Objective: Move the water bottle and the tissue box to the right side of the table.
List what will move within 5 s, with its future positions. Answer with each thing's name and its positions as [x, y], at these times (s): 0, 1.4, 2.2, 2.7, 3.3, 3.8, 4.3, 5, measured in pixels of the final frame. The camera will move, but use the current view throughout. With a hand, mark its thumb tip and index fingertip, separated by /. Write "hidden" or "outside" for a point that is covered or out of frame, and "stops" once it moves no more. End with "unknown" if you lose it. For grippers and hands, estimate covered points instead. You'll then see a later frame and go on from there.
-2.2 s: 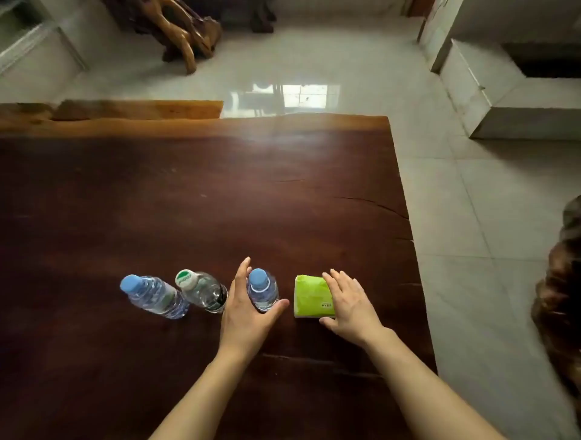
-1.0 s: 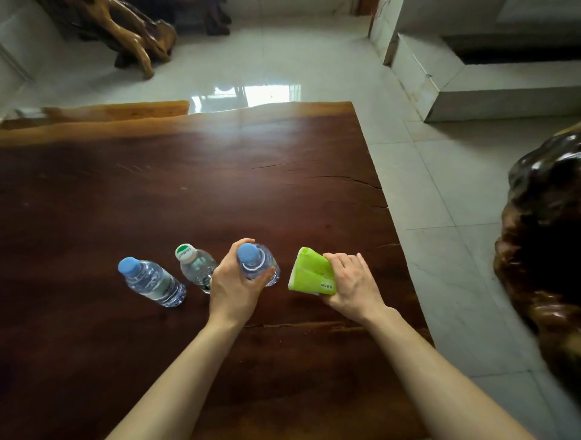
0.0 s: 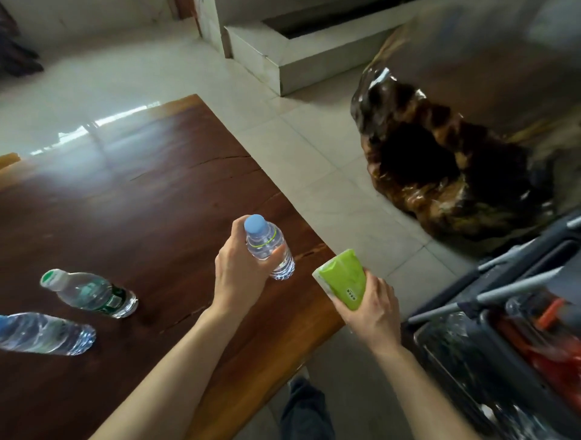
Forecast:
blue-capped water bottle: [269, 248] [304, 236] stops
green tissue pack: [344, 281] [332, 275] stops
green-label bottle with white cap: [91, 293] [91, 293] [91, 293] [91, 293] [92, 292] [101, 290] [158, 248] [266, 195]
blue-capped water bottle: [44, 334] [44, 334] [44, 334] [44, 334] [33, 333] [20, 333] [57, 284] [206, 180]
left hand: [285, 248]/[255, 219] [277, 240]/[253, 221] [26, 388]/[16, 380] [60, 359]/outside [61, 316]/[9, 328] [42, 318]/outside [82, 273]/[36, 270] [223, 179]/[197, 164]
right hand: [333, 298]/[366, 272] [322, 266]/[343, 239] [146, 308]/[144, 284] [109, 317]/[106, 276] [83, 322]/[84, 275] [90, 318]/[94, 286] [136, 276]/[151, 239] [243, 200]/[267, 186]

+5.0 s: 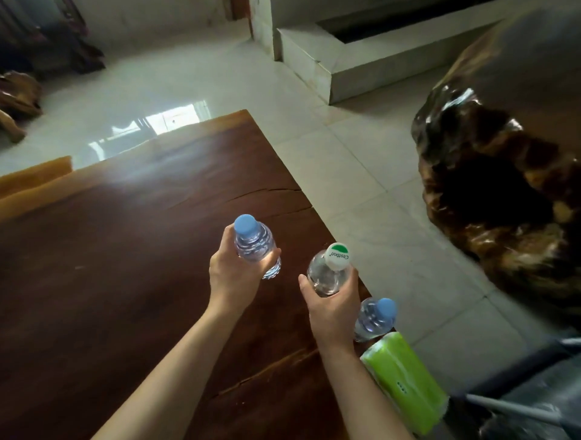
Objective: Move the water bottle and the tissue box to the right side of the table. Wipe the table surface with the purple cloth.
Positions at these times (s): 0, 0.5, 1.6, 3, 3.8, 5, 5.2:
green-label bottle with white cap: [329, 270] [341, 269] [333, 273] stops
blue-capped water bottle: [257, 246] [313, 220] [308, 238] stops
left hand: [279, 250]/[248, 226] [329, 229]/[312, 206] [307, 264]/[287, 233] outside unknown
right hand: [300, 276]/[331, 259] [317, 266]/[350, 258] [309, 277]/[352, 268] outside unknown

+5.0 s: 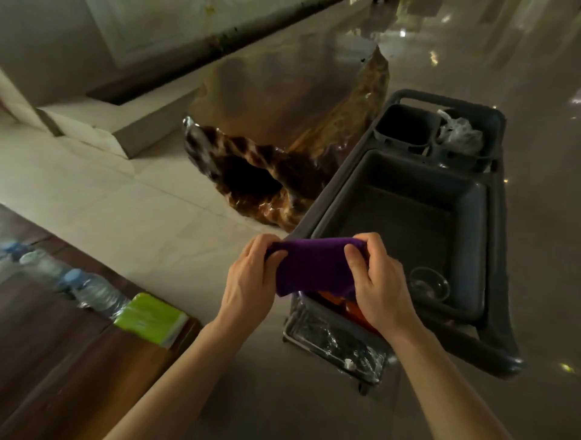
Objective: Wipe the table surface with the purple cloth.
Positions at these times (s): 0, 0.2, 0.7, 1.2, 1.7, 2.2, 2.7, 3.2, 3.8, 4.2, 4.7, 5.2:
purple cloth: [316, 266] [222, 279] [0, 409] outside outside [71, 414] outside [41, 435] outside outside [63, 394] outside
left hand: [276, 251]/[282, 245] [187, 253]/[191, 242] outside outside outside outside outside outside outside outside outside outside
right hand: [347, 249]/[343, 246] [264, 240]/[261, 238] [56, 329]/[60, 327] outside [90, 401]/[77, 397] [81, 420]/[93, 380] outside outside/[66, 416] outside outside [82, 386]/[90, 365] outside

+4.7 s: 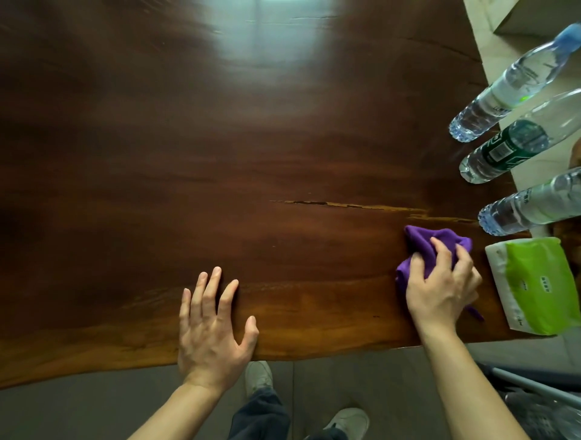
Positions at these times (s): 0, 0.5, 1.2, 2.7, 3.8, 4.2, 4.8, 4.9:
purple cloth: [436, 263] [301, 246] [344, 224] [381, 168] [266, 168] [267, 171] [304, 221] [310, 234]
left hand: [250, 318]/[232, 283] [251, 323]/[236, 281] [248, 236]/[231, 216] [250, 216]/[225, 198] [247, 215]/[225, 198] [246, 214]/[225, 198] [248, 216]/[227, 198] [250, 227]/[233, 204]
right hand: [420, 257]/[435, 245] [274, 257]/[287, 233] [342, 219]/[343, 199] [366, 158]/[382, 144] [253, 166]/[254, 152] [259, 166]/[258, 154] [295, 220]/[296, 202] [300, 236]/[302, 216]

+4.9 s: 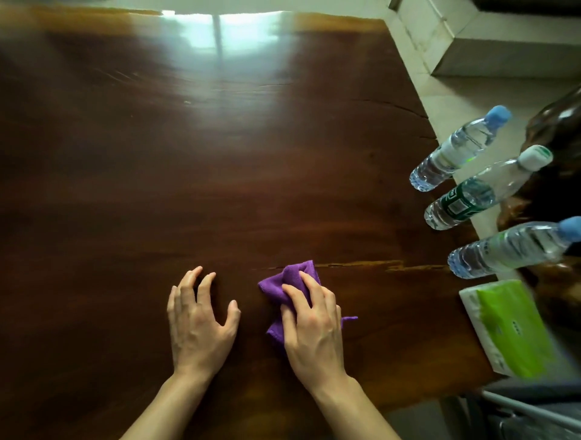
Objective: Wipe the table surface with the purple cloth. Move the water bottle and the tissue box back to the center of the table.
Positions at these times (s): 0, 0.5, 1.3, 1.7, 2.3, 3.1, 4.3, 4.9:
blue-capped water bottle: [514, 248] [514, 248] [514, 248] [502, 247] [488, 244] [361, 223] [300, 163] [304, 167]
green tissue pack: [508, 328] [508, 328] [508, 328] [490, 308] [486, 308] [468, 274] [353, 192] [361, 187]
purple cloth: [294, 298] [303, 318] [308, 324] stops
left hand: [234, 304]/[214, 279] [256, 353]/[226, 323] [483, 303]/[478, 244] [539, 281]/[508, 230] [520, 266]/[498, 232] [398, 235]/[364, 214] [322, 166]/[292, 155] [315, 199]/[282, 174]
right hand: [286, 309]/[286, 286] [307, 339]/[319, 300] [548, 342]/[567, 329] [482, 317]/[542, 300] [485, 314]/[523, 305] [462, 295]/[506, 260] [360, 203]/[346, 169] [361, 209]/[358, 158]

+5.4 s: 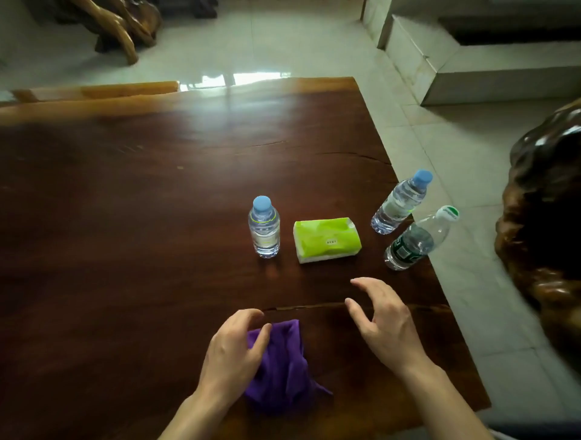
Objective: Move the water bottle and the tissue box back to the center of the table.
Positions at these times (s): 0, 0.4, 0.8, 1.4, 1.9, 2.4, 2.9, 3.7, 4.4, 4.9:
green-label bottle with white cap: [419, 239] [419, 239] [419, 239] [422, 236] [439, 224] [409, 215] [301, 279] [220, 238] [199, 232] [203, 235]
blue-capped water bottle: [400, 203] [400, 203] [400, 203] [401, 199] [395, 181] [329, 191] [164, 303] [145, 264] [154, 248] [158, 250]
left hand: [271, 327]/[267, 313] [321, 318]/[326, 312] [375, 231]/[377, 233] [415, 220]/[396, 199] [410, 197]/[397, 185] [366, 207]/[340, 190] [209, 302]/[179, 289] [177, 258]/[155, 259] [184, 243]/[163, 244] [181, 316]/[154, 299]
right hand: [348, 303]/[351, 282] [422, 330]/[414, 324] [435, 281]/[445, 269] [395, 234]/[422, 226] [410, 224]/[436, 216] [375, 227]/[409, 199] [267, 300]/[294, 257] [196, 258]/[218, 229] [181, 251]/[196, 218] [208, 271]/[225, 237]

